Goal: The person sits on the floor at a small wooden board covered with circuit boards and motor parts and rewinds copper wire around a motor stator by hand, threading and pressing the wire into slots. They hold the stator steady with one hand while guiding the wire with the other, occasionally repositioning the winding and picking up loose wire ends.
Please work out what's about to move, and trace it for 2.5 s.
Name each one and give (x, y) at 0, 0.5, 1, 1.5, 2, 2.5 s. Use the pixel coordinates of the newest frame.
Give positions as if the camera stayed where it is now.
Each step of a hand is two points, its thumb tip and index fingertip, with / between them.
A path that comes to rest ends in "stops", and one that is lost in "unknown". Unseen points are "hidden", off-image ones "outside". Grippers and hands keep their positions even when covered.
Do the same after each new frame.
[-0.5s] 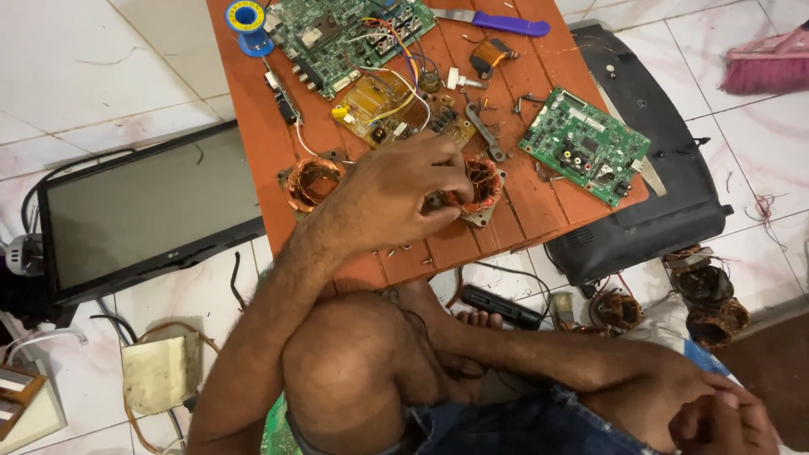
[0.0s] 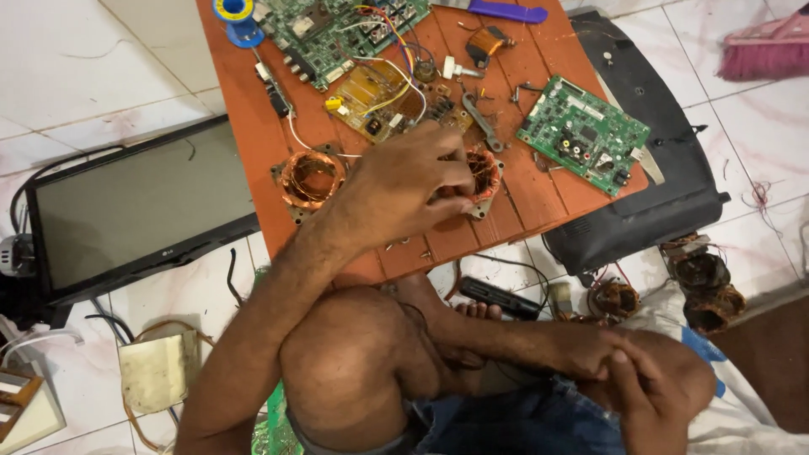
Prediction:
thin copper wire strand: hidden (512, 281) (501, 260) (502, 249) (498, 251) (496, 243)
left hand: (472, 202)/(452, 195) (466, 207)/(454, 193) (461, 200)/(469, 172) (466, 199)/(469, 179) (469, 201)/(468, 181) (464, 203)/(476, 173)
right hand: (615, 363)/(609, 341) (522, 285)/(519, 283) (511, 265)/(508, 266) (511, 264)/(505, 266) (508, 265)/(500, 263) (505, 255)/(499, 252)

